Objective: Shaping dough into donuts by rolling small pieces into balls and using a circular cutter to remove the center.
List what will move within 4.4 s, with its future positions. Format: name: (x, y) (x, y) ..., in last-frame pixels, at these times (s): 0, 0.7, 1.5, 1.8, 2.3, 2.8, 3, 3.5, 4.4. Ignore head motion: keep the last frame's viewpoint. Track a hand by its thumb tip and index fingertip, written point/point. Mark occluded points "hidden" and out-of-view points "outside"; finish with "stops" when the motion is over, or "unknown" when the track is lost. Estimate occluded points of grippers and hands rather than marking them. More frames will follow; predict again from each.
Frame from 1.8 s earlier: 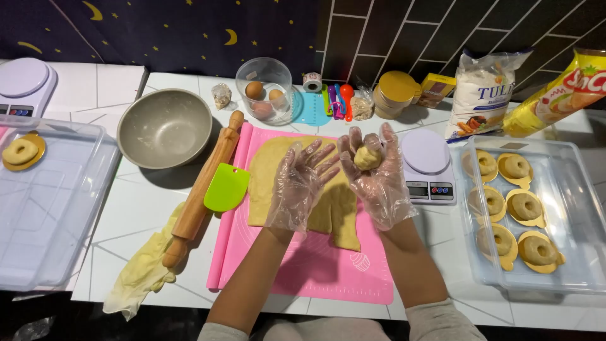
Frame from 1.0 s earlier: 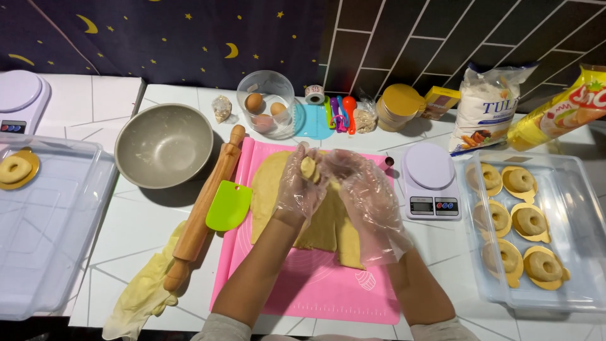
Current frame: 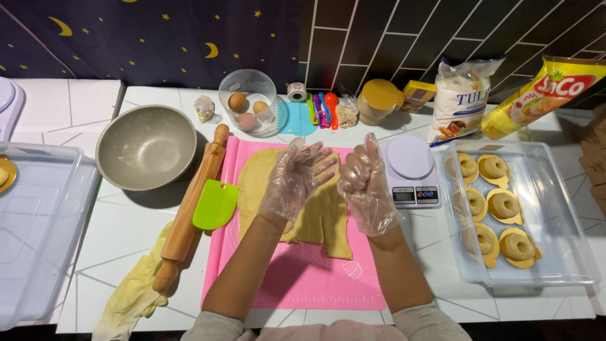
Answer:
small dough ball: (318, 167) (301, 169) (360, 177) (337, 162) (304, 178) (306, 182) (301, 179) (298, 167) (333, 155)
left hand: (293, 145)/(321, 143) (300, 140)/(305, 147) (304, 139)/(326, 138) (292, 141)/(319, 143) (283, 143)/(318, 143) (291, 145)/(326, 140) (288, 147)/(315, 150) (271, 138)/(302, 148) (259, 148)/(316, 133)
right hand: (375, 142)/(370, 168) (353, 162)/(340, 174) (366, 146)/(360, 175) (366, 144)/(335, 143) (350, 156)/(331, 138) (312, 190)/(311, 170) (320, 180)/(319, 160) (366, 148)/(363, 173) (326, 163)/(332, 138)

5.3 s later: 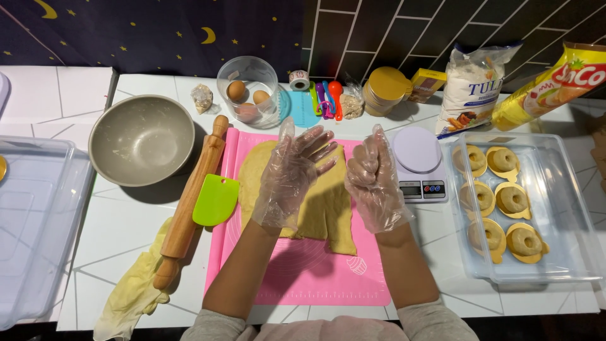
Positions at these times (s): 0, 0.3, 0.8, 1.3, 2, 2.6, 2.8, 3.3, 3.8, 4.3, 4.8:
small dough ball: (345, 150) (347, 150) (288, 164) (318, 165) (370, 162) (312, 158) (302, 161) (294, 171) (329, 158) (338, 156) (346, 154)
left hand: (281, 131)/(319, 122) (288, 132)/(318, 124) (281, 133)/(288, 151) (296, 136)/(321, 142) (286, 130)/(318, 127) (310, 143)/(316, 144) (294, 130)/(308, 134) (295, 132)/(299, 153) (296, 133)/(321, 131) (289, 128)/(324, 128) (297, 134)/(318, 136)
right hand: (378, 132)/(377, 166) (386, 131)/(347, 122) (388, 148)/(351, 127) (304, 192)/(309, 144) (375, 140)/(366, 155) (364, 142)/(334, 125) (360, 144)/(334, 129) (360, 146)/(338, 137) (320, 158)/(323, 139) (384, 134)/(375, 167) (375, 126)/(355, 136)

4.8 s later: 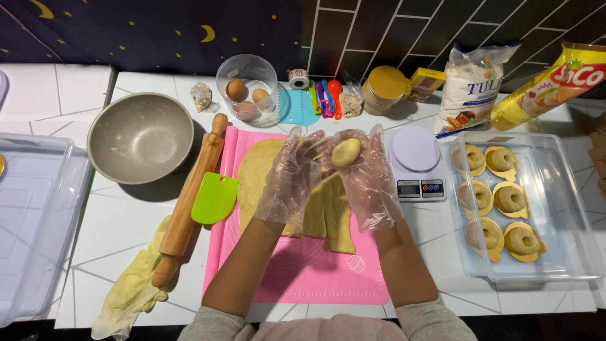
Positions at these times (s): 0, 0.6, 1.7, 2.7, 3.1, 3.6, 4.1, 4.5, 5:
small dough ball: (346, 152) (289, 166) (364, 154) (309, 174) (298, 175) (306, 190) (304, 192) (300, 195) (290, 186)
left hand: (296, 133)/(317, 135) (277, 124)/(290, 143) (294, 135)/(312, 130) (269, 133)/(319, 144) (267, 134)/(319, 123) (266, 151)/(310, 133) (265, 148)/(309, 128) (259, 150)/(300, 120) (245, 146)/(292, 119)
right hand: (375, 124)/(355, 135) (355, 153)/(335, 146) (386, 131)/(359, 129) (308, 189)/(308, 159) (306, 175)/(304, 146) (322, 153)/(312, 139) (353, 153)/(338, 139) (343, 160)/(308, 132) (339, 197)/(311, 159)

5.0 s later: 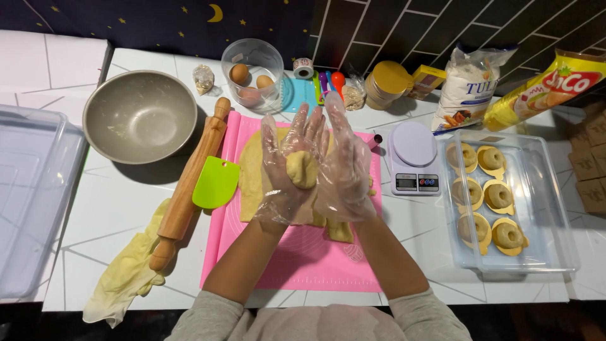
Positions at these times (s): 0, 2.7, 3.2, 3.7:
small dough ball: (302, 170) (316, 174) (309, 172) (305, 166)
left hand: (260, 126)/(307, 103) (299, 127)/(325, 130) (334, 158)/(325, 123) (270, 132)/(311, 108)
right hand: (356, 180)/(330, 141) (333, 148)/(323, 144) (306, 138)/(298, 141) (320, 142)/(323, 123)

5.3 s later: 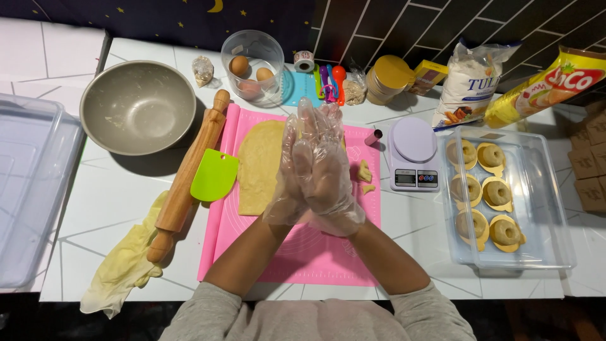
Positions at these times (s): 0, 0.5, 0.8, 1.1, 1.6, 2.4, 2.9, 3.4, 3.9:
small dough ball: hidden (305, 168) (301, 170) (302, 161) (308, 170) (337, 166) (318, 170) (307, 173) (293, 170)
left hand: (298, 154)/(307, 146) (273, 120)/(323, 100) (336, 152)/(320, 117) (266, 118)/(317, 94) (311, 154)/(315, 117) (292, 142)/(297, 112) (288, 145)/(310, 117) (278, 133)/(307, 113) (259, 127)/(293, 102)
right hand: (313, 152)/(305, 137) (339, 139)/(342, 121) (314, 139)/(319, 128) (317, 132)/(324, 116) (299, 143)/(303, 127) (365, 184)/(342, 133) (357, 177)/(324, 126) (344, 144)/(312, 116) (358, 162)/(338, 130)

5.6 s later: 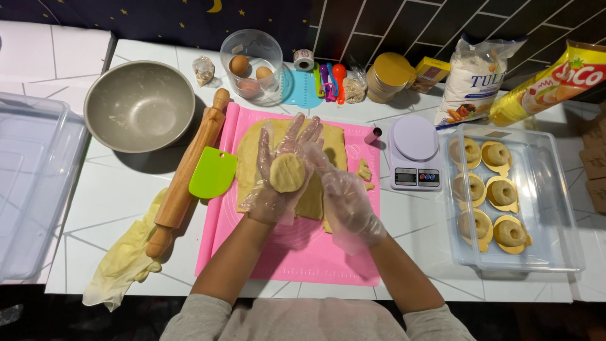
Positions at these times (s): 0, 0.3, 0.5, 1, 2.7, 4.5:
small dough ball: (287, 173) (293, 174) (294, 173) (302, 184) (299, 182) (292, 179)
left hand: (262, 131)/(303, 116) (269, 129)/(306, 115) (267, 132)/(303, 117) (299, 138)/(331, 145) (268, 135)/(322, 131) (263, 137)/(306, 128)
right hand: (324, 189)/(318, 175) (332, 179)/(316, 159) (328, 198)/(318, 165) (315, 182)/(314, 159) (329, 198)/(311, 165) (313, 190)/(304, 165)

